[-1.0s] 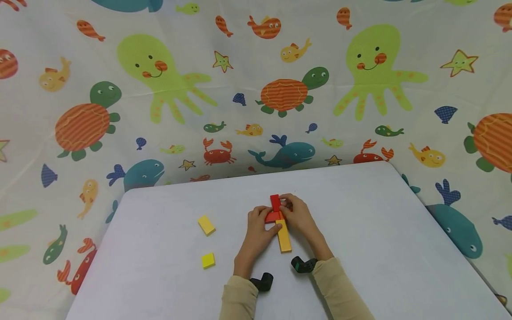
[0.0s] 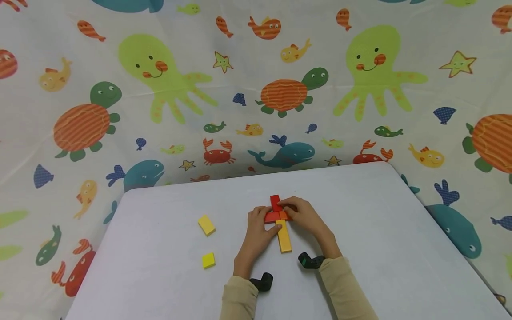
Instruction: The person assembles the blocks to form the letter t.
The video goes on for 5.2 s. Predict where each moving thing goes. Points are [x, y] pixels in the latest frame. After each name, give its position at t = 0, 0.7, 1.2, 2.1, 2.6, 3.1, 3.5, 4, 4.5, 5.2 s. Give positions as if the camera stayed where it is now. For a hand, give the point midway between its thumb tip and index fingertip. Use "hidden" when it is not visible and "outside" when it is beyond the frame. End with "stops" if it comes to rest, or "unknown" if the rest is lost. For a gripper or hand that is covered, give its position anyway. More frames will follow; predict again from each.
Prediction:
right hand: [277, 207] [285, 215] [285, 215] [282, 215] [282, 215] [280, 217] stops

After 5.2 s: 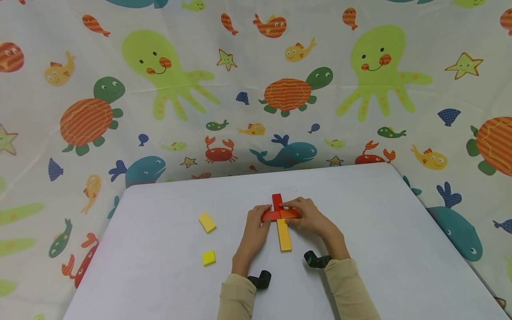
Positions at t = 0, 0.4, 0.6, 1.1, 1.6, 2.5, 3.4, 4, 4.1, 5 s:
small yellow cube: [209, 258] [209, 258] [209, 258] [209, 258] [209, 258] [209, 256] [241, 254] [269, 250] [275, 252] [291, 260]
left hand: [267, 213] [264, 210] [260, 212] [240, 226] [211, 253] [205, 259] [238, 257] [267, 253] [272, 255] [289, 262]

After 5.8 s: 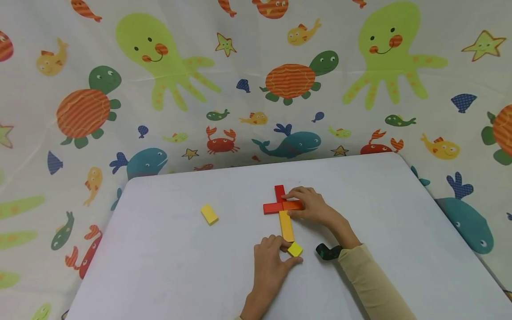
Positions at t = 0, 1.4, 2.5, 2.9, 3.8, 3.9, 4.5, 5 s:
left hand: [293, 255] [292, 256] [278, 230] [272, 207] [267, 205] [261, 204] [205, 202] [199, 208]

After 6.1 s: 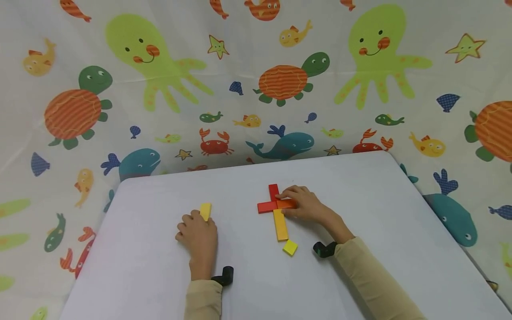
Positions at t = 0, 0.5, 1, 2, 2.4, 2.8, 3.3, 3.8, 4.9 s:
pale yellow rectangular block: [206, 212] [210, 217] [224, 221] [262, 226] [278, 231] [294, 236] [308, 240] [310, 243] [310, 247]
left hand: [198, 220] [203, 223] [217, 226] [255, 230] [270, 234] [287, 239] [300, 243] [303, 246] [302, 252]

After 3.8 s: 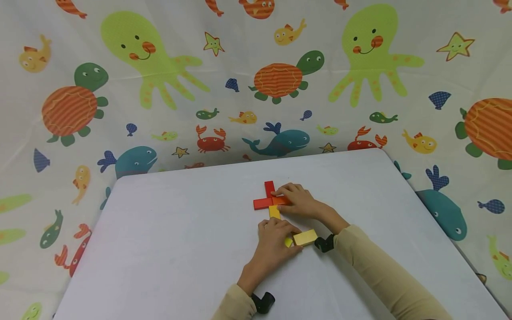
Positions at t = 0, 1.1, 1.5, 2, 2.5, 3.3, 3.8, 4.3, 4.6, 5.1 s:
left hand: [298, 242] [297, 247] [297, 248] [297, 248] [296, 244] [280, 245] [285, 242] [268, 224] [256, 214] [258, 205]

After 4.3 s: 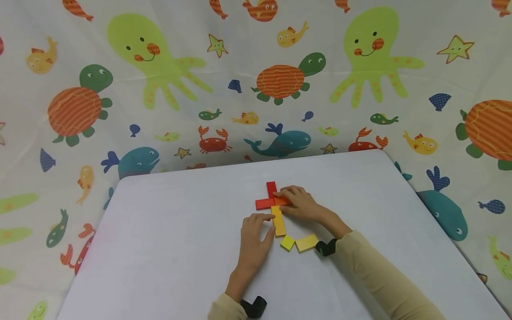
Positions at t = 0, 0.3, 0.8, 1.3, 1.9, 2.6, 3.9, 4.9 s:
left hand: [271, 224] [258, 214] [261, 205] [268, 204] [260, 202] [263, 203] [265, 201] [248, 206]

